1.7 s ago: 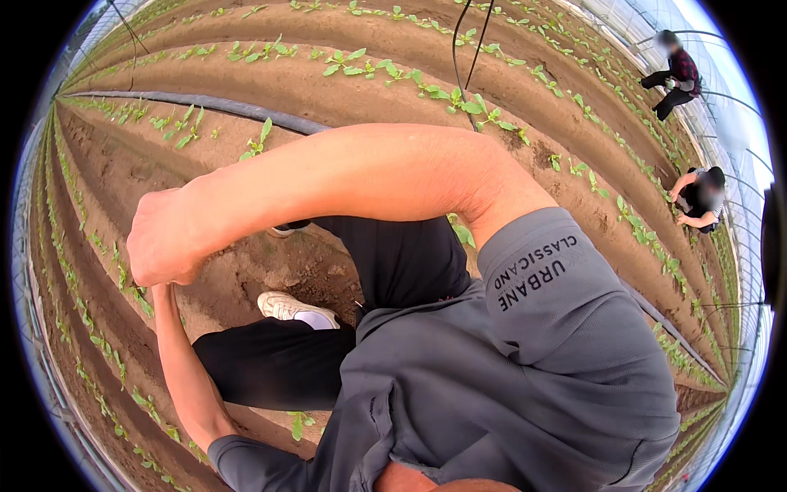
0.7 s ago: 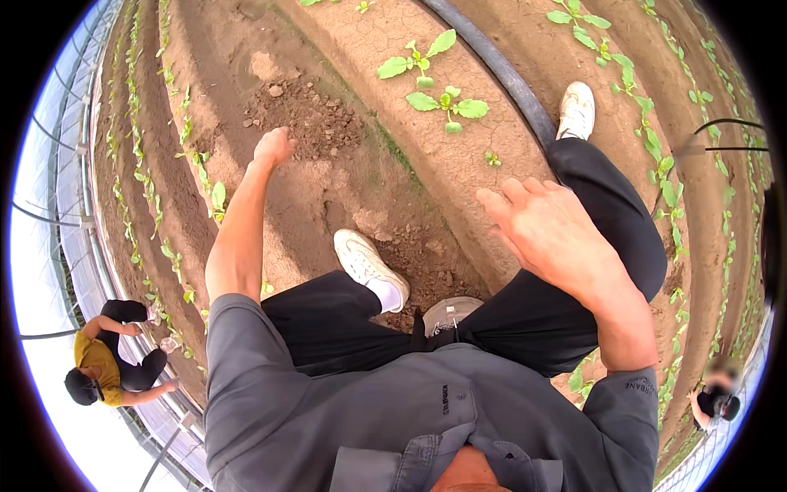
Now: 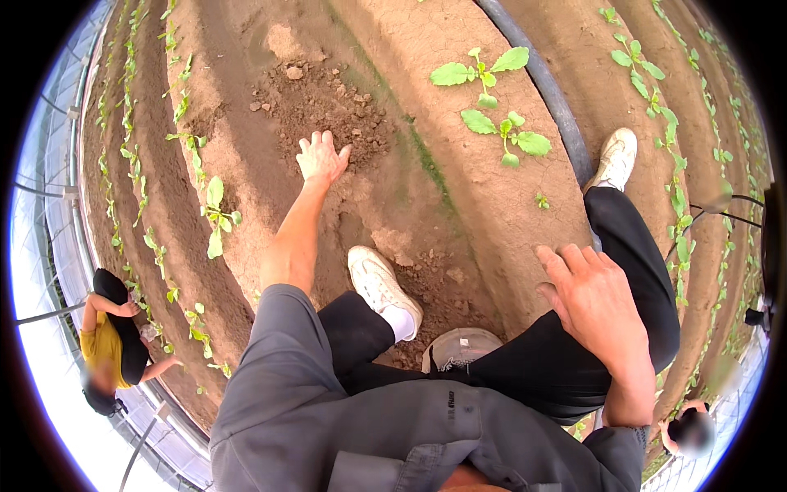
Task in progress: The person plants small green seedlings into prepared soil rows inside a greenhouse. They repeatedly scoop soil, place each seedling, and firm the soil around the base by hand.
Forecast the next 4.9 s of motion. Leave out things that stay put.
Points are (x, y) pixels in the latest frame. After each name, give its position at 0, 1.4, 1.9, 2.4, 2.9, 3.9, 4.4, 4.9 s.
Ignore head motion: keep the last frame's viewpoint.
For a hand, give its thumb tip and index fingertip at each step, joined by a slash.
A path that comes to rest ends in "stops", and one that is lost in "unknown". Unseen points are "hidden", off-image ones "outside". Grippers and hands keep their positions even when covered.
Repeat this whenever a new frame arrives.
green seedling with a broad drooping leaf: (667, 122) (667, 122) (667, 122) (645, 149) (650, 174) (653, 193) (650, 193) (658, 196)
handful of dark brown soil: hidden (313, 155) (359, 47) (641, 113) (671, 169) (674, 176) stops
left hand: (348, 148)/(325, 136) (319, 136)/(325, 129) (354, 19)/(365, 14) (648, 99)/(647, 103) (668, 177)/(667, 160) (665, 178)/(667, 167) (663, 183)/(667, 172) (663, 187)/(671, 178)
right hand: (555, 292)/(551, 254) (600, 293)/(606, 275) (687, 205)/(692, 202) (664, 173)/(671, 174) (669, 183)/(673, 183) (683, 201)/(683, 187) (670, 177)/(666, 168) (676, 200)/(674, 191)

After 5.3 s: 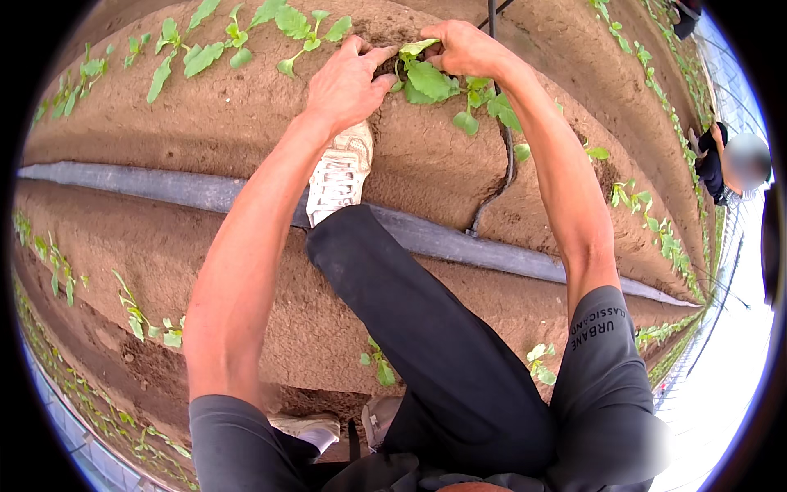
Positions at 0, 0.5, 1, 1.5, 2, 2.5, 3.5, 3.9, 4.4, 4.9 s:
left hand: (387, 77)/(387, 49) (383, 66)/(386, 53) (387, 67)/(389, 54) (377, 65)/(369, 52) (220, 117)/(229, 93) (99, 382)/(99, 380) (167, 462)/(162, 455) (161, 464)/(156, 458) (207, 446)/(194, 430) (205, 448)/(190, 430)
right hand: (432, 56)/(425, 49) (430, 58)/(418, 47) (430, 59)/(414, 48) (502, 73)/(502, 63) (462, 162)/(467, 150) (506, 195)/(510, 183) (246, 385)/(226, 349) (247, 384)/(222, 335) (224, 382)/(202, 328) (225, 380)/(211, 334)

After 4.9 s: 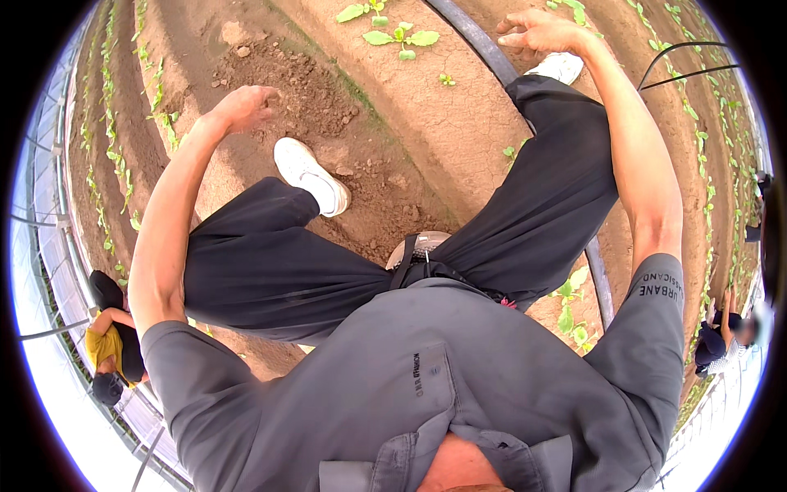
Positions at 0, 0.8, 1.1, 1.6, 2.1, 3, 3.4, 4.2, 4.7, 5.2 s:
left hand: (269, 115)/(274, 96) (229, 88)/(222, 78) (281, 122)/(254, 113) (300, 110)/(266, 105) (358, 132)/(332, 124) (359, 141)/(341, 147) (301, 98)/(268, 98) (391, 154)/(367, 134) (371, 146)/(359, 135) (370, 126)/(372, 114)
right hand: (502, 41)/(500, 33) (507, 50)/(500, 31) (514, 72)/(503, 49) (512, 67)/(495, 39) (502, 59)/(488, 35) (490, 55)/(479, 31) (507, 60)/(495, 35) (509, 56)/(501, 33) (513, 57)/(508, 35) (514, 58)/(509, 35)

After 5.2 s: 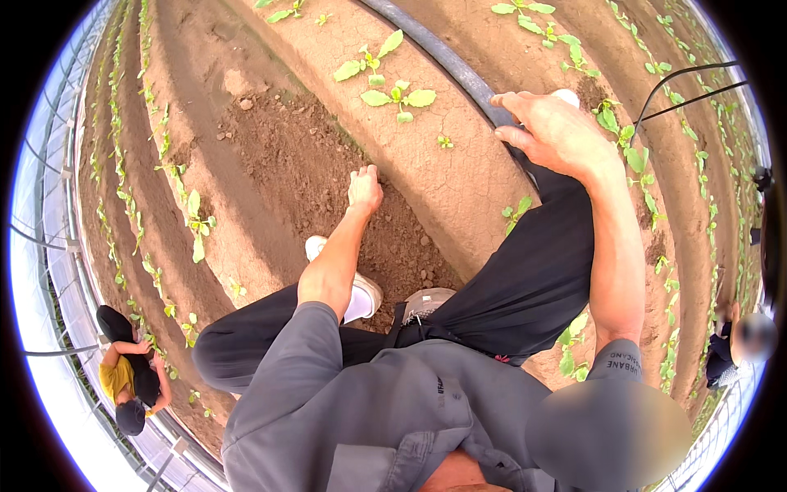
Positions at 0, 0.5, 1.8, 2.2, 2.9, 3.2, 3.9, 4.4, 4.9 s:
left hand: (373, 185)/(375, 173) (329, 161)/(324, 160) (246, 119)/(245, 118) (247, 137)/(252, 131) (256, 130)/(248, 126) (258, 137)/(255, 125) (255, 138)/(249, 131) stops
right hand: (508, 132)/(503, 105) (484, 131)/(489, 111) (486, 108)/(484, 92) (488, 109)/(487, 92) (491, 110)/(490, 96) (490, 110)/(489, 94) (483, 106)/(486, 92) (485, 106)/(485, 88) (491, 91)/(482, 88)

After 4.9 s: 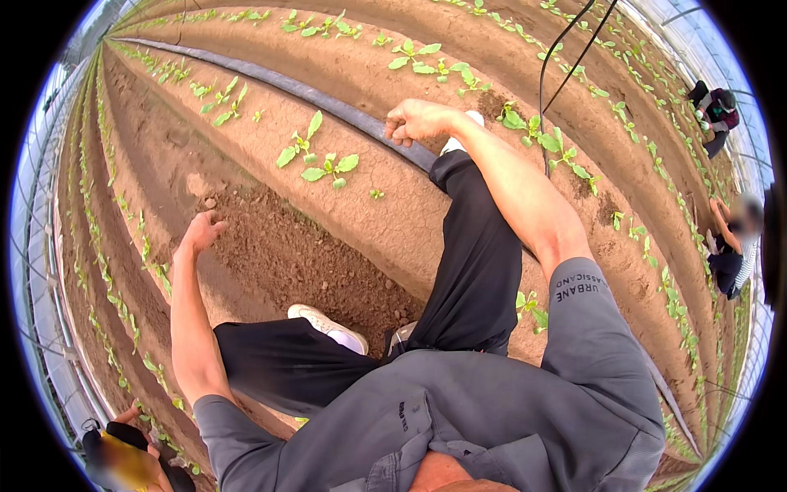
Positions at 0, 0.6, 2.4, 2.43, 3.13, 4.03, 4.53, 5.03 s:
left hand: (224, 225)/(218, 219) (226, 225)/(220, 219) (210, 230)/(214, 218) (210, 230)/(215, 218) (219, 224)/(217, 221) (218, 228)/(215, 225) (235, 228)/(227, 228) (331, 201)/(327, 205)
right hand: (396, 136)/(389, 137) (404, 131)/(385, 129) (411, 125)/(392, 116) (411, 125)/(392, 116) (401, 124)/(391, 111) (409, 124)/(391, 112) (396, 124)/(393, 115) (390, 149)/(389, 139)

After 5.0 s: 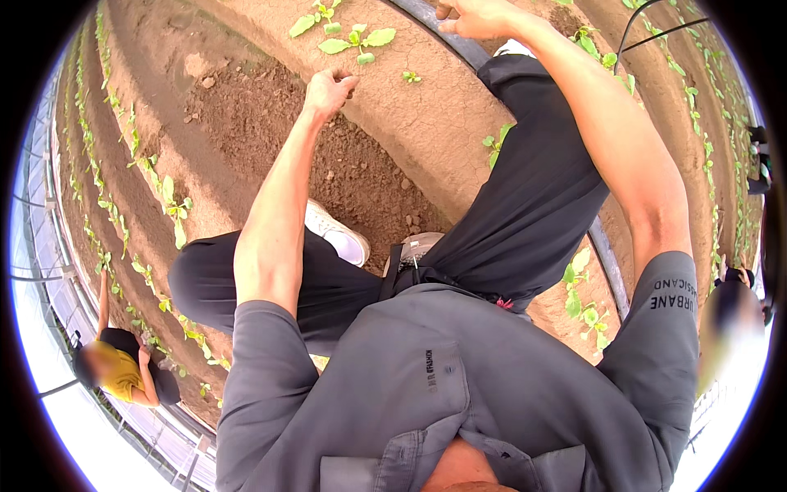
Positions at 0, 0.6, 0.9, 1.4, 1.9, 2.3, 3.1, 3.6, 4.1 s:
left hand: (355, 77)/(349, 81) (348, 121)/(349, 122) (359, 118)/(361, 120) (355, 126)/(359, 127) (339, 130)/(338, 131) (260, 125)/(240, 125) (254, 101)/(235, 101) (299, 130)/(289, 129) (355, 61)/(341, 57)
right hand: (445, 27)/(445, 16) (390, 30)/(398, 27) (405, 23)/(406, 21) (406, 20)/(408, 19) (408, 18)/(406, 19) (407, 24)/(413, 20) (413, 24)/(421, 20) (406, 26)/(415, 22) (405, 26)/(413, 22)

